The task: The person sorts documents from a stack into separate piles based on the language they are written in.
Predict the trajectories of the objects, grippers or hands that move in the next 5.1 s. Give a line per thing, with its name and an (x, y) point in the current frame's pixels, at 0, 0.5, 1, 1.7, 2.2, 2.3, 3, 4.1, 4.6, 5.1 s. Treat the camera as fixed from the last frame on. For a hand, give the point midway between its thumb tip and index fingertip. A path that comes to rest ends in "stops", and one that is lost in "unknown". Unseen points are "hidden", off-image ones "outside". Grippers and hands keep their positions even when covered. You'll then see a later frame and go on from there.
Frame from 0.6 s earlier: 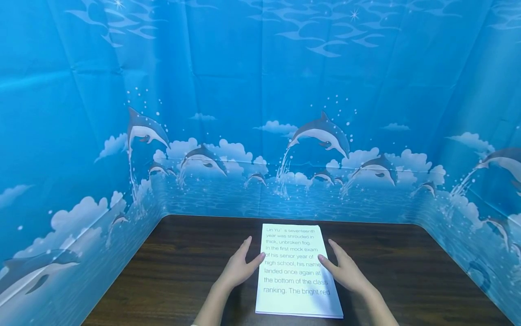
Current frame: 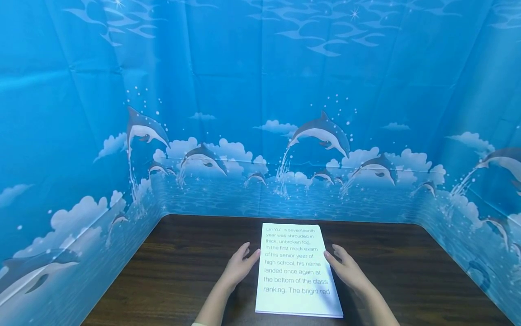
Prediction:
left hand: (247, 247) (245, 249) (245, 254) (248, 256) (247, 259) (247, 260) (255, 273) (254, 274) (252, 270) (247, 265)
right hand: (324, 249) (328, 252) (330, 259) (329, 265) (332, 266) (333, 266) (325, 277) (325, 281) (324, 278) (319, 274)

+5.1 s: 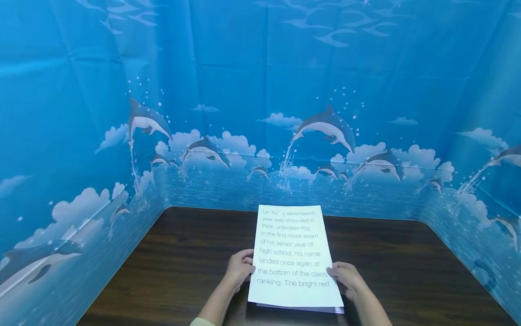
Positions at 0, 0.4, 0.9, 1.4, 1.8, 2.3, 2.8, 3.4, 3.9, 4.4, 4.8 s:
white sheet with English text: (291, 253) (282, 251) (269, 248) (253, 250) (244, 250) (231, 253) (221, 255) (215, 260) stops
left hand: (249, 260) (238, 259) (225, 258) (210, 260) (199, 260) (185, 262) (174, 262) (167, 268) stops
right hand: (321, 270) (312, 267) (298, 263) (282, 264) (273, 264) (260, 266) (250, 267) (243, 271) stops

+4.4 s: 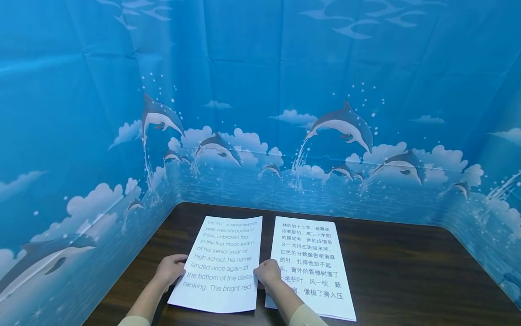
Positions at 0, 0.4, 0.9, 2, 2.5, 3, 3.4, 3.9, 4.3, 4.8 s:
left hand: (178, 264) (178, 265) (178, 263) (184, 250) (195, 244) (208, 244) (220, 244) (235, 244) (243, 245) (250, 245)
right hand: (250, 274) (249, 274) (250, 273) (264, 259) (273, 253) (283, 248) (294, 245) (306, 244) (315, 246) (327, 247)

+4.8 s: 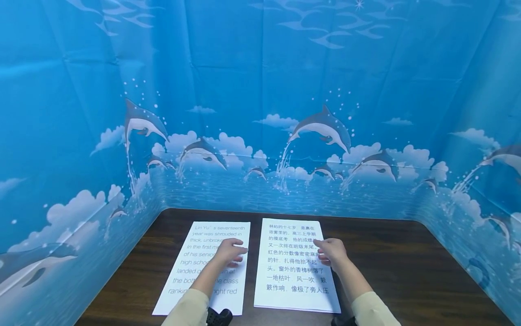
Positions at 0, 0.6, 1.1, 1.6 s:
left hand: (238, 247) (245, 246) (249, 247) (253, 248)
right hand: (313, 244) (323, 247) (327, 251) (327, 254)

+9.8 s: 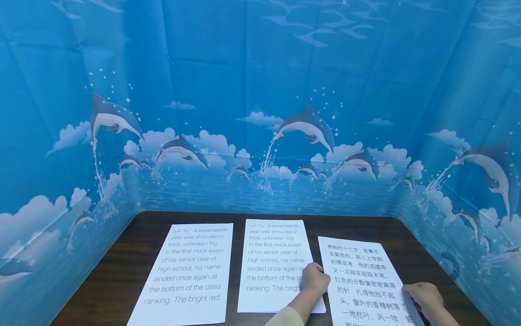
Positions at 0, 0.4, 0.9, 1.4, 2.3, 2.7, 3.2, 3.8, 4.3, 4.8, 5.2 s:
left hand: (319, 275) (317, 272) (309, 263) (297, 254) (274, 250) (263, 247) (249, 246) (238, 248) (234, 252) (235, 255) (236, 256)
right hand: (403, 293) (406, 290) (394, 278) (377, 263) (355, 253) (343, 252) (331, 254) (321, 257) (315, 261) (311, 262) (309, 262)

